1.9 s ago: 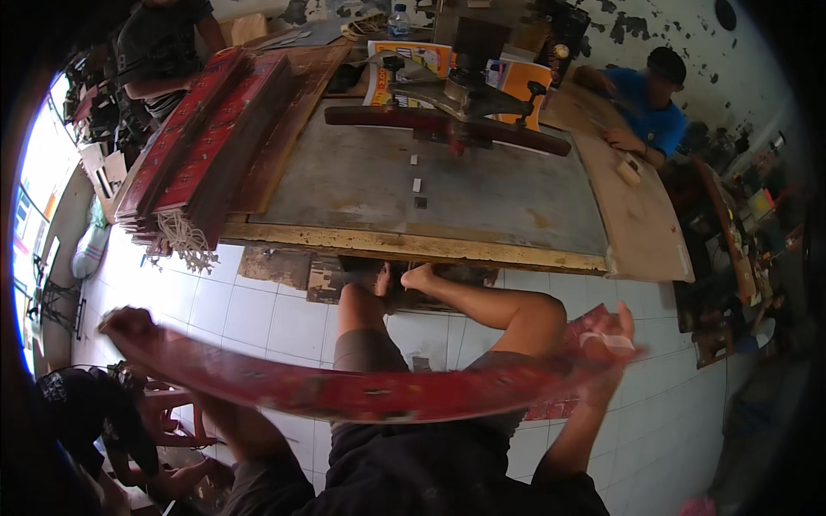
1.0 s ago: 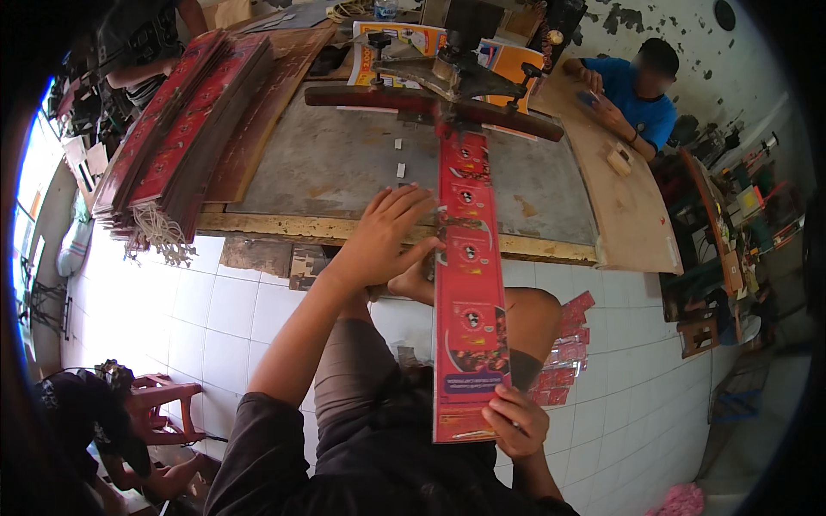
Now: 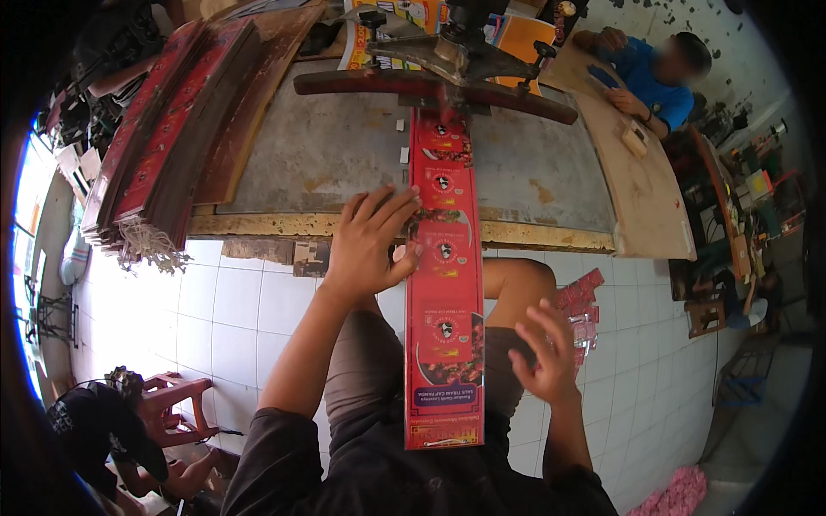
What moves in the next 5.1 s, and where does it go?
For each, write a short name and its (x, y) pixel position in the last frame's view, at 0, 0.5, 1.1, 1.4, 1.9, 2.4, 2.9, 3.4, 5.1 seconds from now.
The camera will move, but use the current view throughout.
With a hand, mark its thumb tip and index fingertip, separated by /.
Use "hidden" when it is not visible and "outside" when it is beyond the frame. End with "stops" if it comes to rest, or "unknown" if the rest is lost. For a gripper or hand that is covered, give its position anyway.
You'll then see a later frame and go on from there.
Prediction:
small wooden block: (634, 141) (634, 141) (634, 141) (634, 141) (634, 141) (634, 141) (634, 141) (634, 141) (622, 162)
right hand: (514, 350)/(517, 327) (461, 221)/(467, 186) unknown

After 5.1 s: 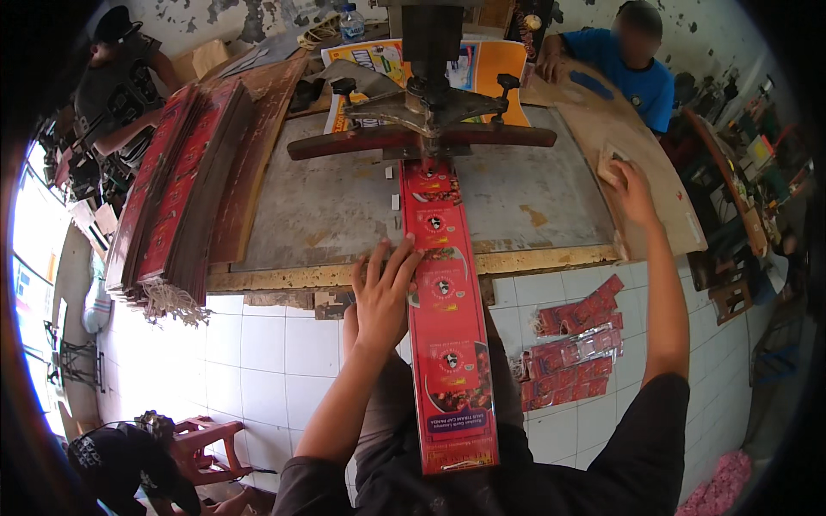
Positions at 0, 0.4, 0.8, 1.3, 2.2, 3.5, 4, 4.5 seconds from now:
small wooden block: (612, 165) (476, 255) (425, 192) (420, 189) (424, 188) stops
left hand: (407, 281)/(414, 252) (401, 280)/(411, 249) (405, 280)/(413, 249) (409, 282)/(414, 253) (402, 289)/(413, 254) (383, 199)/(391, 170) stops
right hand: (616, 179)/(613, 162) (504, 298)/(491, 263) (431, 224)/(416, 199) (428, 214)/(417, 189) (433, 207)/(435, 187) (459, 189)/(456, 171) stops

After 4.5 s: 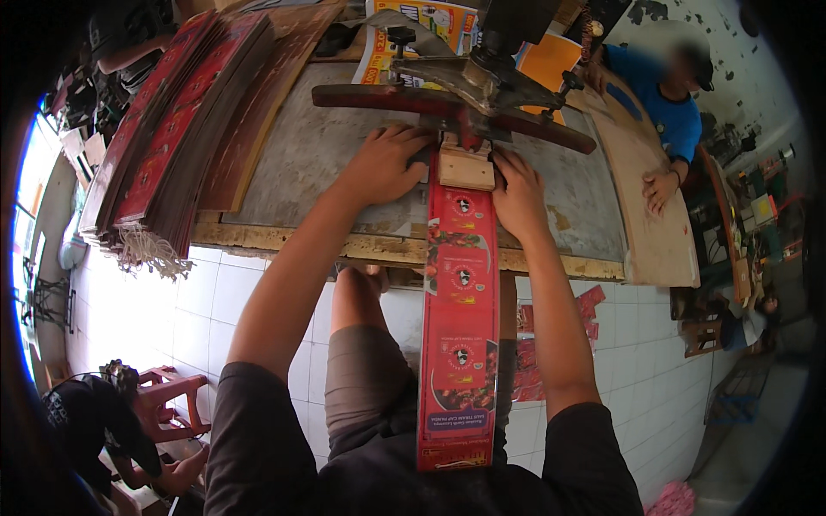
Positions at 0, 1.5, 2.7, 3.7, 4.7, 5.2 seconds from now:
small wooden block: (466, 166) (466, 166) (629, 209) (645, 181) (640, 131) (640, 131)
left hand: (417, 167)/(430, 134) (416, 168)/(429, 134) (310, 265)/(289, 236) (310, 252)/(278, 236) (313, 250)/(277, 238) (318, 251)/(278, 238)
right hand: (495, 174)/(493, 152) (495, 172)/(494, 152) (631, 222)/(636, 220) (641, 201)/(652, 193) (644, 205)/(644, 201) (647, 204)/(647, 202)

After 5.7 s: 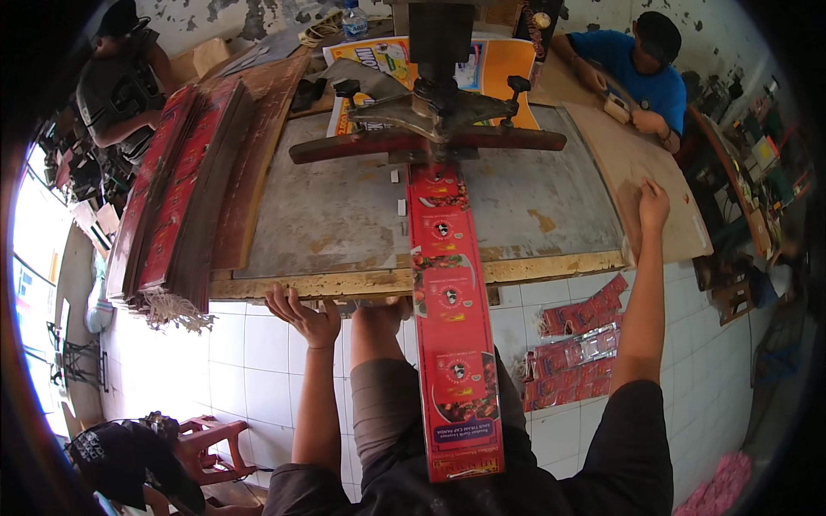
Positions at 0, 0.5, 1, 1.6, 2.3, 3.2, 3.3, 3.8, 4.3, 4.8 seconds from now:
long red printed packaging strip: (452, 313) (452, 313) (453, 315) (449, 277) stops
left hand: (323, 293)/(288, 284) (320, 310)/(291, 286) (412, 362)/(403, 322) (426, 288)/(420, 248) (423, 285)/(417, 243) stops
right hand: (644, 180)/(645, 180) (521, 329)/(523, 301) (486, 366)/(496, 323) (479, 297)/(482, 266) (476, 262)/(475, 232) stops

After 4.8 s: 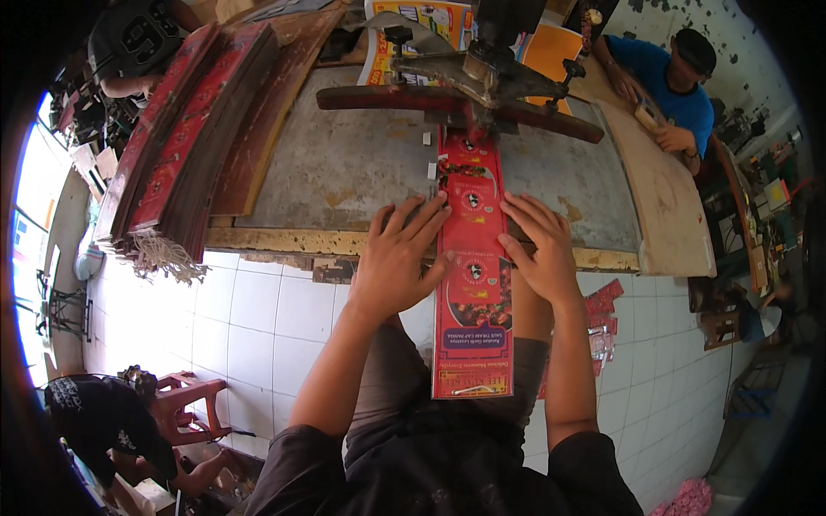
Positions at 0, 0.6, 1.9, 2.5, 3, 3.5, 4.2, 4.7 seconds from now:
small wooden block: (648, 116) (648, 116) (648, 116) (648, 116) (654, 156) (656, 157) (656, 161) (641, 174)
left hand: (445, 255)/(444, 209) (444, 253)/(444, 208) (424, 270)/(432, 235) (422, 265)/(428, 244) (427, 266)/(425, 248) (426, 264)/(428, 246) (426, 263)/(428, 245) (435, 267)/(441, 233)
right hand: (499, 238)/(505, 205) (499, 237)/(504, 204) (500, 237)/(505, 207) (632, 164)/(649, 146) (636, 168)/(649, 152) (641, 168)/(654, 154) (647, 168)/(651, 157) (636, 184)/(642, 169)

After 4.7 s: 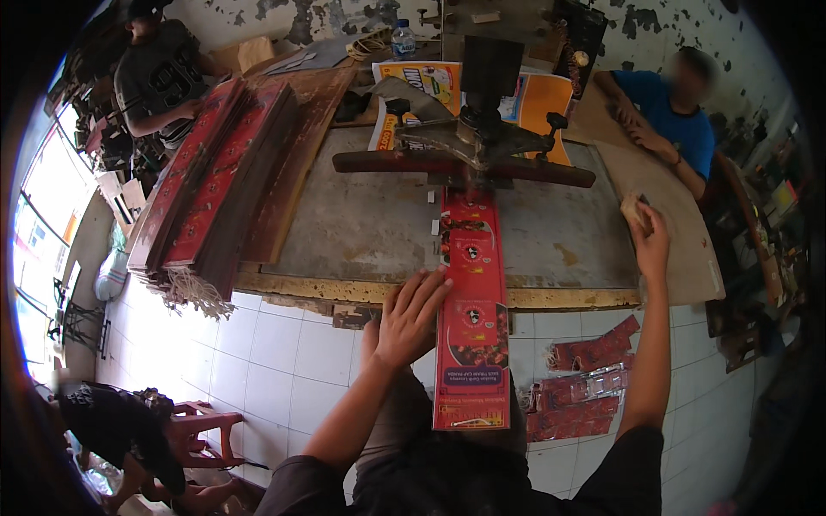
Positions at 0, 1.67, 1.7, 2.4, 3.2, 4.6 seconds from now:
small wooden block: (634, 210) (456, 215) (456, 214) (462, 216) (470, 217) (470, 217)
left hand: (441, 314)/(445, 283) (447, 313)/(451, 284) (447, 314)/(451, 285) (437, 320)/(451, 286) (423, 223)/(434, 197) (428, 227)/(439, 203)
right hand: (632, 220)/(637, 205) (470, 243)/(471, 221) (470, 242)/(471, 221) (472, 240)/(475, 218) (501, 222)/(496, 202) (505, 226)/(499, 205)

